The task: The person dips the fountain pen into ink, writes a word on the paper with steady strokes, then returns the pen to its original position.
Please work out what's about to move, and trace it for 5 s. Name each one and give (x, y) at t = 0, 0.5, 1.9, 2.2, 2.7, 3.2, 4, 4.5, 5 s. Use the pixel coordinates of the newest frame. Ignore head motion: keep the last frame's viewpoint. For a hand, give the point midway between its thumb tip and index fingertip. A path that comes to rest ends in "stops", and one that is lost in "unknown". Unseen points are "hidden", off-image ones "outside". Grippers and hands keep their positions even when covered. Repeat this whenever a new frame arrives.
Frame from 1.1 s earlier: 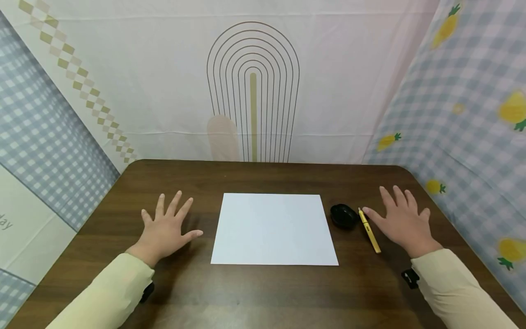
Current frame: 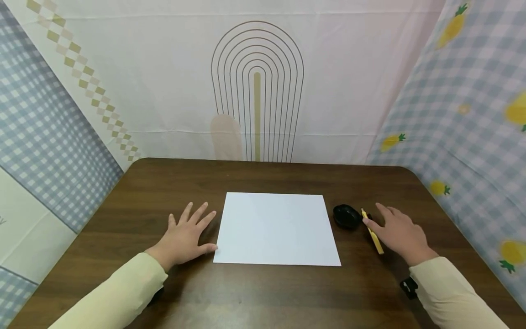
yellow fountain pen: (372, 232) (372, 232) (372, 232) (372, 231) (372, 231) (373, 232) (375, 226) (374, 218) (374, 216)
right hand: (371, 212) (372, 216) (374, 227) (373, 229) (374, 232) (374, 235) (378, 230) (377, 222) (375, 220)

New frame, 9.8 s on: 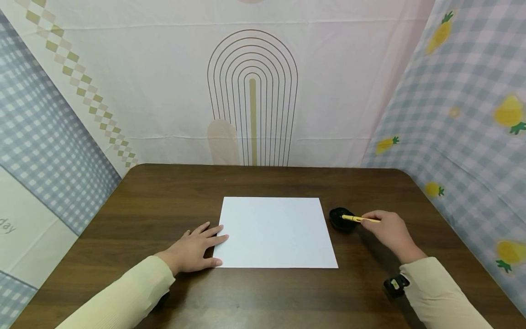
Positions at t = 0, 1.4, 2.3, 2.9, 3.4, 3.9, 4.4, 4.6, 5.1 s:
yellow fountain pen: (361, 219) (361, 213) (362, 211) (356, 207) (350, 205) (340, 204) (331, 204) (327, 204) (322, 204)
right hand: (363, 220) (363, 212) (363, 210) (356, 205) (350, 202) (341, 201) (331, 203) (328, 203) (323, 203)

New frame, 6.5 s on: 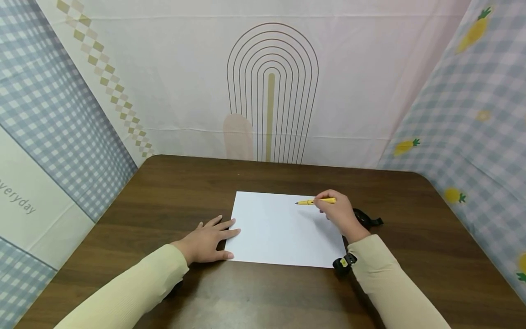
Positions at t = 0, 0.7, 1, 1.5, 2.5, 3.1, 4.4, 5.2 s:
yellow fountain pen: (316, 202) (307, 203) (304, 202) (299, 203) (290, 204) (289, 205) (295, 205) (303, 206)
right hand: (317, 200) (308, 201) (305, 201) (300, 202) (291, 203) (290, 203) (297, 204) (305, 205)

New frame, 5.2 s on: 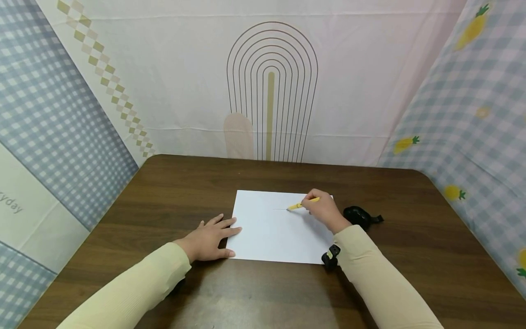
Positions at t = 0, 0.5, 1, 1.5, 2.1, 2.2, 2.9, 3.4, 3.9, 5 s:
yellow fountain pen: (303, 204) (308, 204) (314, 205) (318, 204) (322, 204) (322, 204) (325, 204) (325, 203) (321, 200) (309, 195)
right hand: (306, 203) (310, 203) (315, 204) (320, 204) (324, 204) (324, 204) (327, 203) (327, 202) (324, 199) (312, 194)

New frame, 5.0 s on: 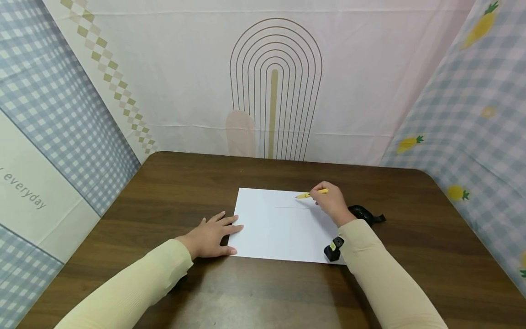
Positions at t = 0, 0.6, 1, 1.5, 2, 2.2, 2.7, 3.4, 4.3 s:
yellow fountain pen: (311, 194) (308, 193) (308, 193) (308, 194) (309, 195) (309, 195) (310, 198) (310, 201) (311, 206)
right hand: (315, 193) (311, 191) (310, 192) (311, 193) (311, 194) (312, 195) (312, 197) (313, 201) (314, 206)

